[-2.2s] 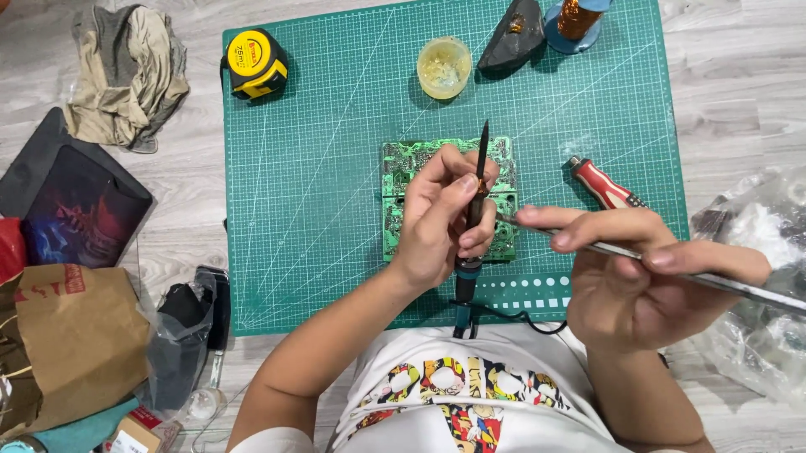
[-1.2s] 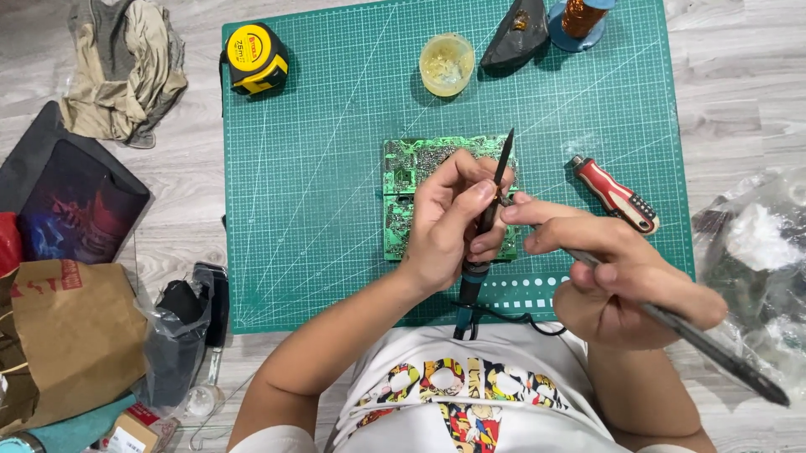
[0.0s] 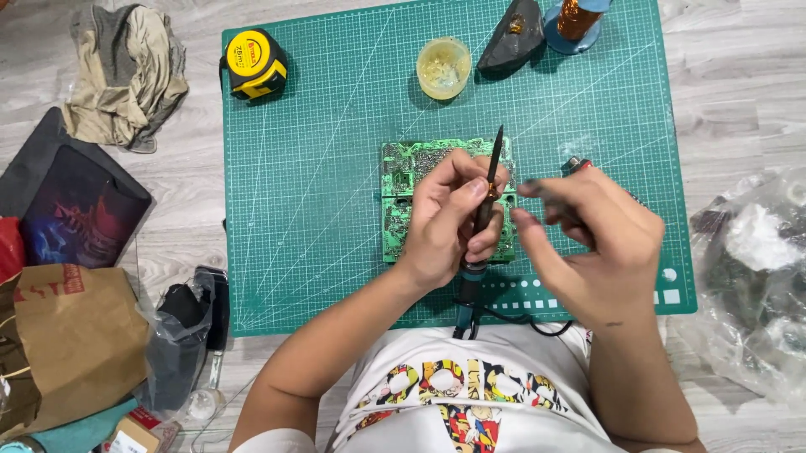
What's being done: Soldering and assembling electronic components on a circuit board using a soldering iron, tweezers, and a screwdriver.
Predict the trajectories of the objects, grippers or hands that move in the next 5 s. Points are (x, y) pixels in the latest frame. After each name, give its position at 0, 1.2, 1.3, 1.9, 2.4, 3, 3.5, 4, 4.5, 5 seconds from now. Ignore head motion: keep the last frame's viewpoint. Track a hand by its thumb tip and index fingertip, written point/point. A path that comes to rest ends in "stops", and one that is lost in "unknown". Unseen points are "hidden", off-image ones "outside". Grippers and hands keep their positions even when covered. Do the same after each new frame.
soldering iron with teal and black handle: (480, 237) (471, 235) (466, 236) (472, 237) (469, 243) (466, 232) (455, 230) (456, 229) (458, 231) (450, 220)
long metal screwdriver shaft: (554, 195) (576, 189) (584, 193) (682, 220) (555, 220) (535, 202) (491, 156) (457, 134) stops
left hand: (481, 188)/(478, 184) (472, 185)/(463, 180) (464, 185)/(458, 181) (471, 187)/(464, 183) (469, 203)/(463, 199) (469, 173)/(465, 173) (450, 162)/(447, 166) (454, 157)/(456, 163) (455, 142)/(456, 150) (445, 137)/(443, 146)
right hand: (518, 213)/(528, 188) (571, 222)/(578, 174) (579, 231)/(644, 171) (622, 209)/(607, 209) (483, 217)/(496, 201) (498, 195)/(507, 182) (471, 176)/(468, 161) (473, 165)/(476, 158) (466, 163)/(467, 156) (460, 153)/(461, 148)

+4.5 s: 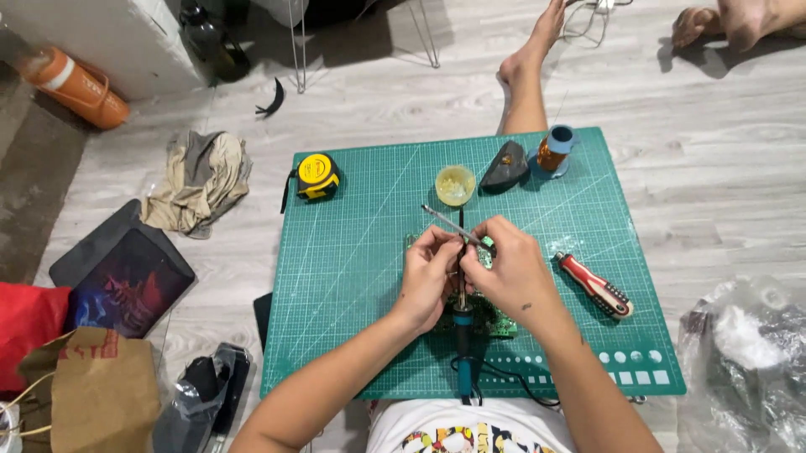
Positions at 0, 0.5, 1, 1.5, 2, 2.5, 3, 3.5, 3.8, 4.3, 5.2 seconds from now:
long metal screwdriver shaft: (458, 229) (462, 229) (449, 246) (449, 249) (449, 250) (450, 251) (458, 246) (462, 232) (462, 228) (468, 224) (492, 225)
left hand: (460, 238)/(461, 244) (453, 234)/(451, 240) (453, 233)/(450, 238) (450, 230)/(446, 237) (448, 229)/(443, 234) (456, 235)/(448, 238) (456, 236)/(448, 238) (454, 236)/(448, 237) (454, 235)/(449, 237) (455, 234)/(458, 230) (459, 241)/(468, 238)

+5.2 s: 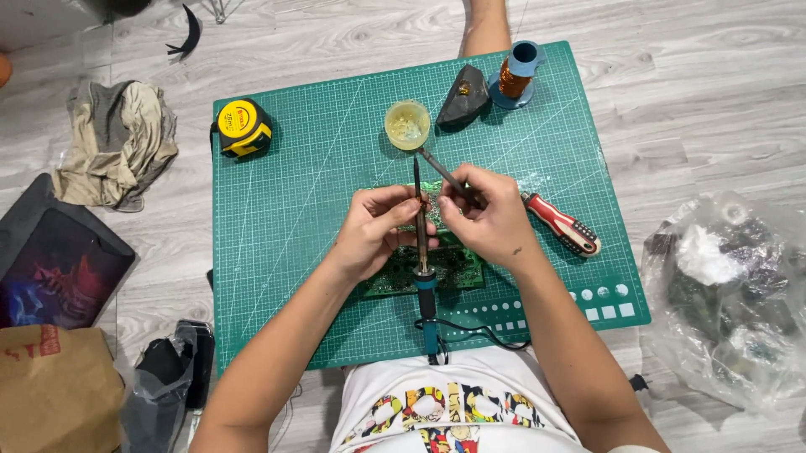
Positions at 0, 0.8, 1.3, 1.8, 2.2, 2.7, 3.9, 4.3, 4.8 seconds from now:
long metal screwdriver shaft: (451, 179) (451, 200) (458, 204) (443, 215) (438, 216) (465, 191) (466, 175) (466, 177) (467, 183)
left hand: (416, 201)/(427, 196) (416, 201)/(425, 191) (424, 194)/(428, 190) (419, 194)/(425, 189) (418, 195)/(426, 189) (413, 194)/(418, 190) stops
right hand: (440, 198)/(443, 197) (431, 205)/(424, 200) (434, 198)/(432, 196) stops

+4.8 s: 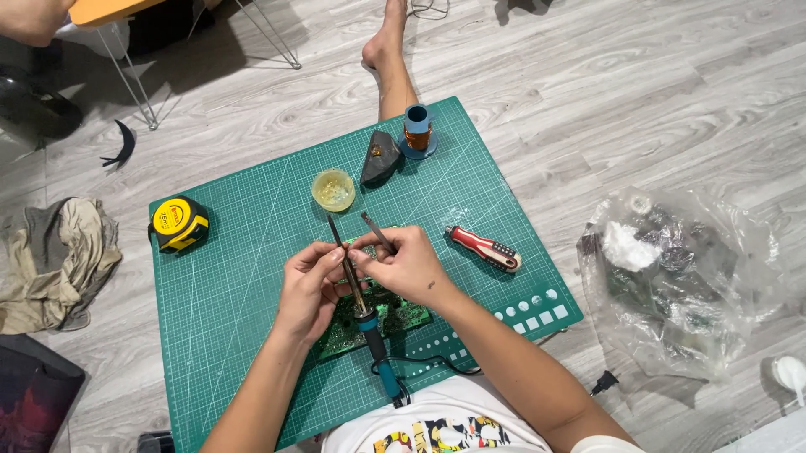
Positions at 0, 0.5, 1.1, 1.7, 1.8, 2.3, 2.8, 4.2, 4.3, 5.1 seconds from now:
long metal screwdriver shaft: (380, 235) (371, 243) (372, 238) (371, 240) (371, 240) (369, 238) (365, 240) (360, 241) stops

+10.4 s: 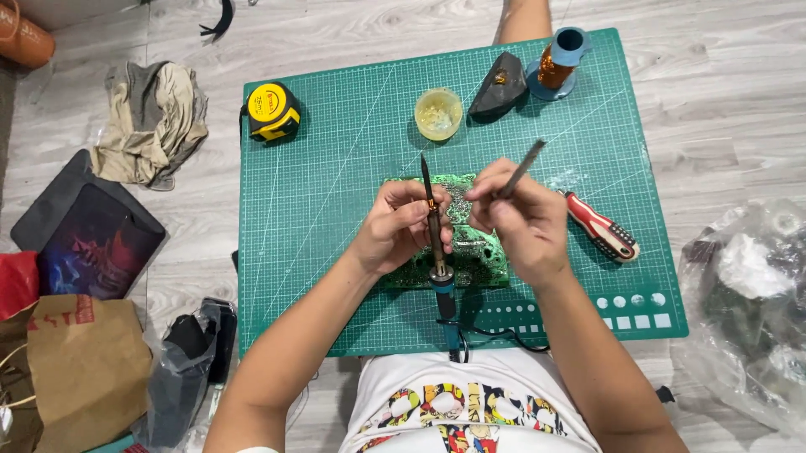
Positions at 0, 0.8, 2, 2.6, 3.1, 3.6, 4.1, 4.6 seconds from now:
long metal screwdriver shaft: (519, 172) (451, 200) (448, 201) (453, 201) (458, 206) (468, 218) (472, 236) (469, 224)
left hand: (428, 203)/(440, 194) (432, 197)/(433, 196) (422, 194)/(425, 190) (423, 198)/(426, 192) (431, 201)/(436, 190) (442, 215)/(449, 205) (446, 215)/(450, 208) (446, 205)/(457, 201)
right hand: (493, 195)/(472, 195) (450, 205)/(449, 196) (460, 207)/(453, 197) (460, 201)/(456, 191) (459, 208)/(457, 200) (462, 211)/(462, 215) (453, 215)/(462, 216) (461, 199)/(459, 206)

